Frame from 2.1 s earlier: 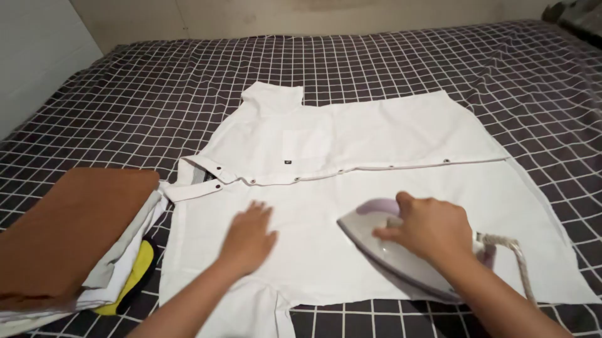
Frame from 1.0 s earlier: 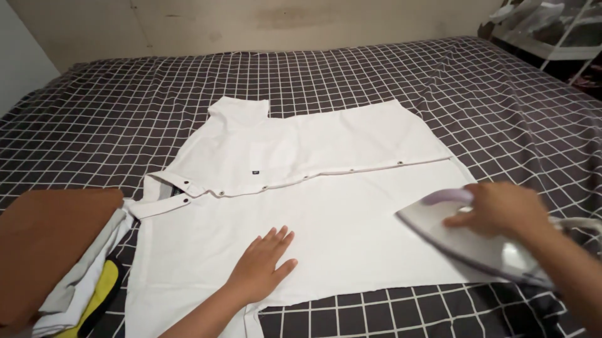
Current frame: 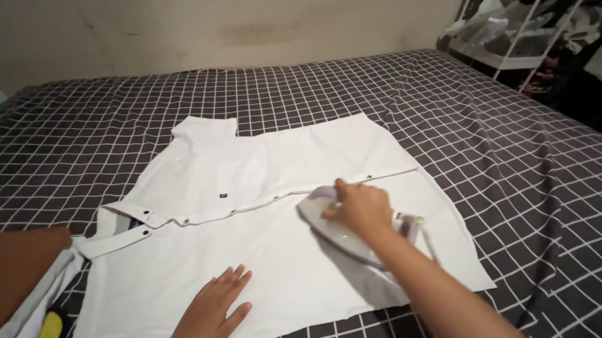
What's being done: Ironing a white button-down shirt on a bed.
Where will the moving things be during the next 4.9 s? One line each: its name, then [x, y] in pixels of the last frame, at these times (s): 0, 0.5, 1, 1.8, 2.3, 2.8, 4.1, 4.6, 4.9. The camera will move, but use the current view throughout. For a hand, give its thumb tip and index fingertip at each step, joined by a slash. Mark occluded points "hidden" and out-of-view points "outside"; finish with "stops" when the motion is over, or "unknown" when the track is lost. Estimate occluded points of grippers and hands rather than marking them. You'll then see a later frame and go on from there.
white and purple iron: [356, 228] [445, 213] [428, 225] [444, 242] [438, 222] [400, 232] [323, 235] [288, 267] [279, 236]
left hand: [249, 304]/[249, 272] [247, 302]/[246, 272] [193, 283]/[187, 259] [188, 285]/[181, 259] [184, 285]/[178, 258] [184, 285]/[177, 259] [170, 287]/[164, 262] [155, 291]/[145, 263] [151, 291]/[142, 263]
right hand: [321, 214]/[338, 194] [414, 199]/[430, 188] [402, 213]/[422, 197] [409, 222]/[443, 216] [405, 201]/[431, 205] [368, 221]/[399, 216] [297, 226]/[317, 216] [257, 262]/[282, 240] [247, 229]/[266, 217]

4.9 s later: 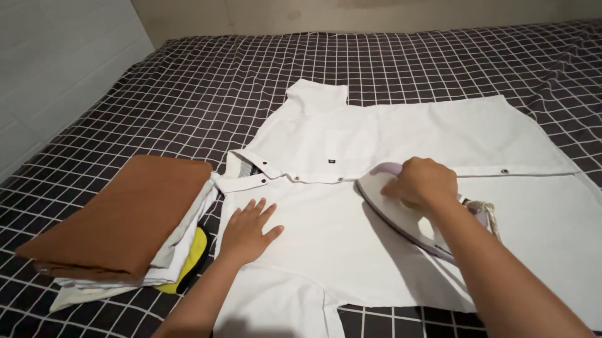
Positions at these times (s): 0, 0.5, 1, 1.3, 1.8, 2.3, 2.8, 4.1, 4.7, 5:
white and purple iron: [417, 209] [416, 266] [386, 218] [387, 252] [340, 207] [337, 232] [329, 221] [295, 218] [336, 259] [466, 263]
left hand: [281, 230]/[273, 204] [279, 230]/[271, 205] [278, 230]/[272, 206] [278, 230]/[272, 206] [277, 231]/[270, 207] [275, 230]/[268, 206] [277, 230]/[271, 207] [242, 228]/[241, 208] [245, 231]/[239, 212] [275, 226]/[266, 207]
right hand: [384, 195]/[403, 187] [384, 268]/[398, 247] [356, 206]/[374, 202] [363, 246]/[377, 236] [312, 203]/[332, 191] [314, 226]/[334, 221] [300, 215]/[321, 200] [270, 221]/[286, 197] [303, 262]/[320, 233] [433, 255]/[443, 236]

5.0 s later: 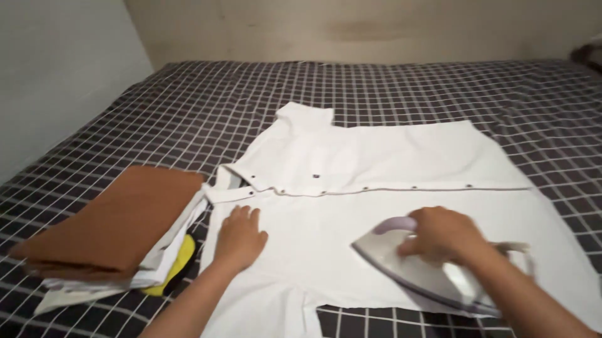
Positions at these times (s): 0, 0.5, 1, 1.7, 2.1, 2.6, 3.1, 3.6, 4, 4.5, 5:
white and purple iron: [428, 263] [540, 262] [480, 262] outside outside [589, 220] [598, 223] [530, 216] [584, 213] [529, 225] [546, 227]
left hand: [260, 233]/[253, 215] [387, 285]/[390, 261] [374, 270]/[380, 254] [393, 266]/[404, 251] [524, 259]/[505, 226] [520, 260]/[497, 229] [496, 243]/[474, 216] [453, 227]/[440, 209] [459, 237]/[441, 216] [419, 219]/[405, 200] [421, 219]/[404, 199]
right hand: [399, 256]/[410, 240] [519, 254]/[519, 233] [456, 263]/[470, 244] [568, 272]/[590, 267] [561, 232]/outside [545, 194]/[587, 193] [550, 193]/[594, 184] [488, 217]/[513, 189] [533, 204]/[573, 185] [488, 229]/[509, 200] [498, 223]/[525, 200]

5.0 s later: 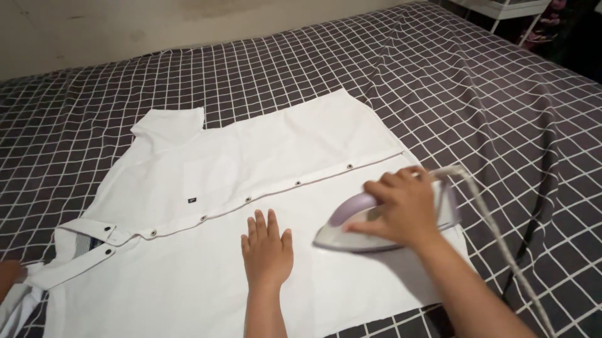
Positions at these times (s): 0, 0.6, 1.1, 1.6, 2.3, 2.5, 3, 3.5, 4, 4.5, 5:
white and purple iron: [388, 222] [426, 207] [373, 256] [408, 245] [440, 263] [394, 291] [430, 235] [370, 248] [412, 212] [391, 210] [365, 241]
right hand: [345, 230]/[368, 193] [380, 208]/[411, 176] [336, 272]/[354, 231] [361, 255]/[393, 227] [402, 281]/[419, 241] [359, 313]/[373, 269] [386, 230]/[415, 206] [331, 255]/[347, 216] [380, 219]/[395, 180] [348, 224]/[372, 179] [331, 268]/[344, 217]

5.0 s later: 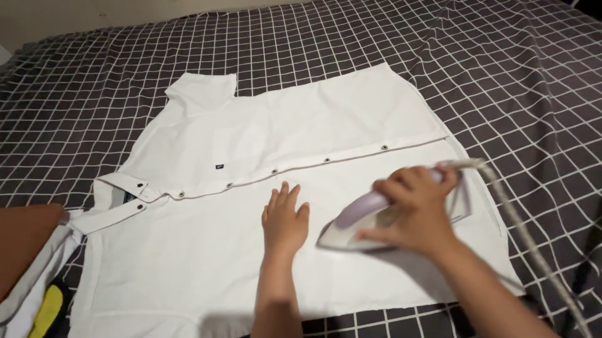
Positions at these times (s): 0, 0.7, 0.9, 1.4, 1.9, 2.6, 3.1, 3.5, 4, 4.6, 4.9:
white and purple iron: [395, 216] [413, 202] [377, 227] [447, 188] [405, 200] [388, 209] [446, 186] [401, 202] [455, 189] [340, 198] [406, 174]
left hand: [306, 207]/[296, 188] [300, 206]/[289, 190] [297, 206]/[291, 190] [299, 209]/[291, 190] [302, 209]/[290, 189] [303, 210]/[287, 189] [308, 214]/[289, 190] [364, 256]/[342, 224] [321, 219]/[298, 195] [279, 203]/[264, 187] [288, 210]/[275, 193]
right hand: [357, 239]/[375, 190] [374, 220]/[396, 179] [339, 250]/[356, 204] [405, 193]/[437, 159] [368, 214]/[388, 171] [349, 230]/[369, 184] [402, 190]/[436, 155] [364, 211]/[388, 171] [414, 184]/[450, 154] [307, 202]/[323, 166] [367, 168]/[396, 141]

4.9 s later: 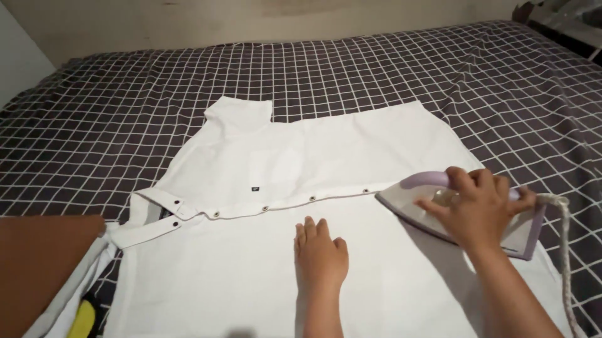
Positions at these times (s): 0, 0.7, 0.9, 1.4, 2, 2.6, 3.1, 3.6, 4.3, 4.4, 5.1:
white and purple iron: [459, 212] [466, 211] [462, 205] [433, 214] [413, 225] [471, 213] [427, 226] [431, 231] [463, 215] [454, 219] [415, 256]
left hand: [335, 238]/[320, 220] [349, 244]/[324, 222] [344, 238]/[325, 217] [323, 231]/[313, 210] [322, 234]/[312, 212] [324, 233]/[313, 212] [322, 233]/[311, 212] [322, 234]/[310, 213] [322, 232]/[307, 213] [320, 231]/[306, 212] [310, 229]/[307, 218]
right hand: [418, 202]/[448, 178] [421, 199]/[447, 174] [423, 199]/[449, 176] [397, 212]/[413, 183] [386, 234]/[394, 200] [437, 204]/[454, 184] [399, 232]/[410, 199] [399, 235]/[419, 214] [424, 204]/[458, 193] [417, 210]/[447, 197] [379, 249]/[402, 226]

